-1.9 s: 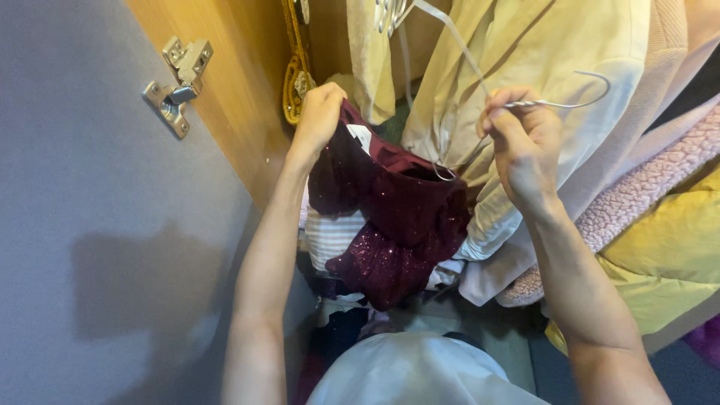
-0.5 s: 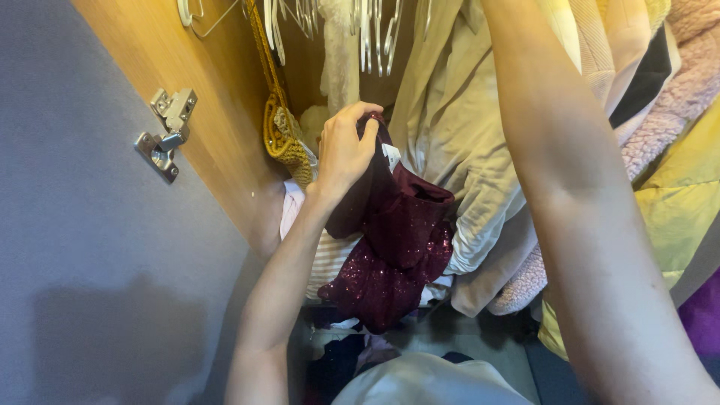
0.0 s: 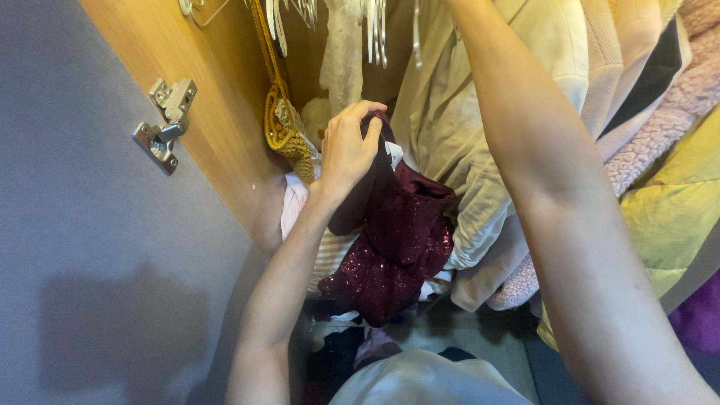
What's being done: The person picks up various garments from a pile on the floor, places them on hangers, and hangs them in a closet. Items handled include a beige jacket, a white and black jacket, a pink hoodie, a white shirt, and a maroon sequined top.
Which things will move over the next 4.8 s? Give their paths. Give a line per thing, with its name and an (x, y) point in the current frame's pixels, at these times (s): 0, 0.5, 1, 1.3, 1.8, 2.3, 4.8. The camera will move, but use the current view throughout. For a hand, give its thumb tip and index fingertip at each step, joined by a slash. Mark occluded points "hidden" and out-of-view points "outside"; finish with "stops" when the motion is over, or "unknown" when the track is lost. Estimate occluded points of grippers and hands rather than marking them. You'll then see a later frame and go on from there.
maroon sequined top: (394, 231) (393, 236) (389, 239) (386, 238) (394, 228) (391, 226) (529, 229)
silver wire hanger: hidden (424, 84) (449, 136) (442, 135) (411, 158) (411, 161) (543, 80)
left hand: (376, 118)/(381, 108) (368, 121)/(366, 120) (358, 148)/(350, 149) (362, 149)/(363, 150) (318, 149)/(314, 145) (313, 131)/(306, 130) (459, 58)/(451, 63)

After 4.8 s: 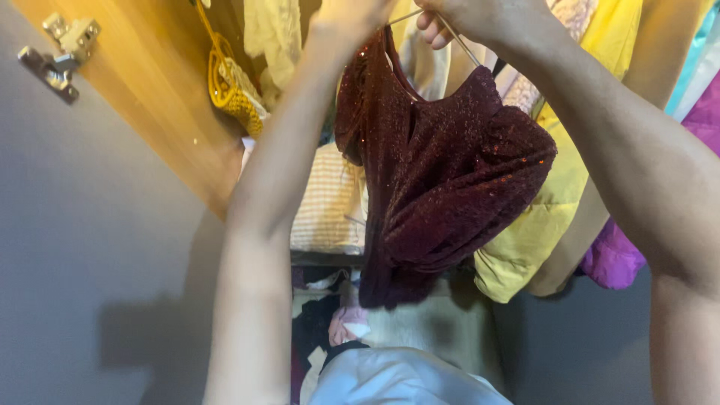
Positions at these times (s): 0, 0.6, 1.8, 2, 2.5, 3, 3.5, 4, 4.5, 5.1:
maroon sequined top: (433, 169) (396, 114) (367, 94) (367, 97) (435, 83) (414, 85) (406, 97) (378, 140) (378, 140) hidden
silver wire hanger: (433, 23) outside hidden hidden hidden hidden hidden hidden hidden hidden
left hand: (374, 8)/(368, 15) outside (360, 103)/(349, 75) (354, 174)/(362, 165) (354, 115)/(357, 110) (343, 118)/(341, 111) (354, 141)/(350, 134) (348, 219)/(344, 211) (365, 340)/(358, 337) outside
right hand: outside/(423, 8) outside (384, 107)/(386, 97) (342, 208)/(359, 189) (370, 146)/(382, 136) (367, 141)/(390, 130) (358, 184)/(388, 178) (353, 218)/(359, 203) (380, 317)/(375, 308) (394, 379)/(386, 376)

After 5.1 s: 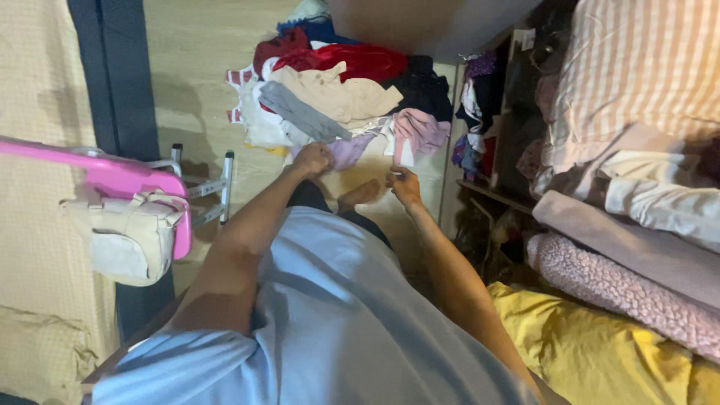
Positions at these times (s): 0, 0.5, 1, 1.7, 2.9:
red and white velvet garment bunched with gray cloth: (349, 65) (349, 65) (349, 65) (334, 76) (367, 115)
left hand: (331, 157)/(330, 153) (315, 152)/(313, 149) (290, 128)/(291, 126) (274, 127)/(274, 127) (315, 120)/(311, 108)
right hand: (387, 171)/(389, 164) (352, 159)/(355, 154) (314, 123)/(318, 121) (276, 80)/(273, 65) (325, 108)/(325, 99)

